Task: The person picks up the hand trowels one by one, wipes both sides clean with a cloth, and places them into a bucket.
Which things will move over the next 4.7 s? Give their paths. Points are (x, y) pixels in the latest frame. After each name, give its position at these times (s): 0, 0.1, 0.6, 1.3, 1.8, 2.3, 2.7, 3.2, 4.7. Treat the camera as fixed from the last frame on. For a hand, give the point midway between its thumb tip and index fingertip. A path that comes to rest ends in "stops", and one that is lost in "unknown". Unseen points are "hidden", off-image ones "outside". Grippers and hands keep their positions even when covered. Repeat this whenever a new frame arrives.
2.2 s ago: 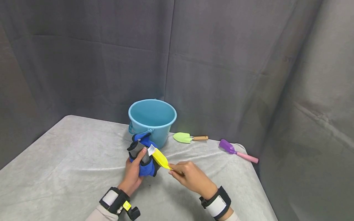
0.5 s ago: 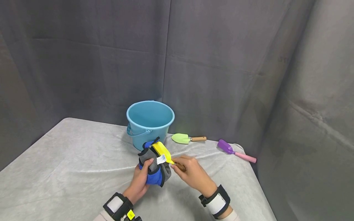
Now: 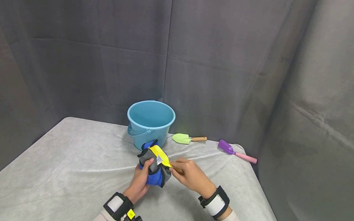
blue and gray cloth: (154, 166) (154, 166) (149, 161) (142, 157) (147, 158) (158, 166) (158, 166) (155, 164) (143, 154)
left hand: (154, 155) (153, 154) (149, 151) (143, 148) (147, 149) (158, 155) (158, 155) (154, 153) (144, 148)

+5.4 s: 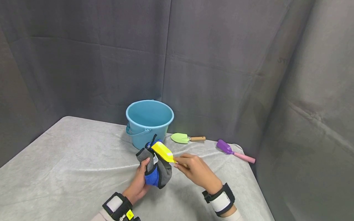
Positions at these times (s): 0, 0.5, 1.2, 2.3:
blue and gray cloth: (155, 166) (158, 169) (153, 166) (134, 151)
left hand: (155, 154) (158, 156) (154, 153) (134, 140)

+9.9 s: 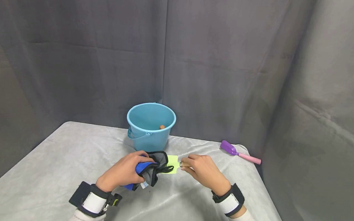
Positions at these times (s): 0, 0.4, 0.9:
blue and gray cloth: (150, 168) (141, 165) (140, 158)
light green trowel with wooden handle: (177, 164) (180, 160) (183, 159)
left hand: (152, 168) (145, 164) (145, 155)
right hand: (182, 164) (186, 161) (189, 160)

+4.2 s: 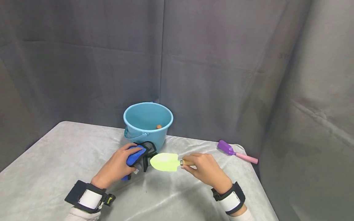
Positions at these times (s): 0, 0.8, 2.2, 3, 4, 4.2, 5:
blue and gray cloth: (141, 157) (153, 157) (162, 169) (156, 166) (151, 154) (151, 153) (168, 172)
light green trowel with wooden handle: (177, 162) (175, 166) (176, 168) (178, 164) (178, 164) (178, 164) (164, 162)
left hand: (143, 155) (155, 157) (162, 172) (157, 169) (154, 158) (154, 157) (171, 174)

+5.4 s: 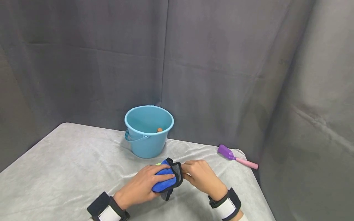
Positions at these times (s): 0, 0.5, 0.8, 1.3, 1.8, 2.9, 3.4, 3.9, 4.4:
blue and gray cloth: (168, 177) (164, 173) (160, 170) (154, 166) (143, 154) (167, 173) (166, 172) (162, 170) (156, 167)
light green trowel with wooden handle: (158, 164) (180, 170) (178, 168) (178, 167) (179, 166) hidden hidden (178, 170) (179, 168)
left hand: (170, 180) (165, 177) (160, 173) (154, 168) (147, 155) (168, 175) (166, 176) (161, 173) (156, 170)

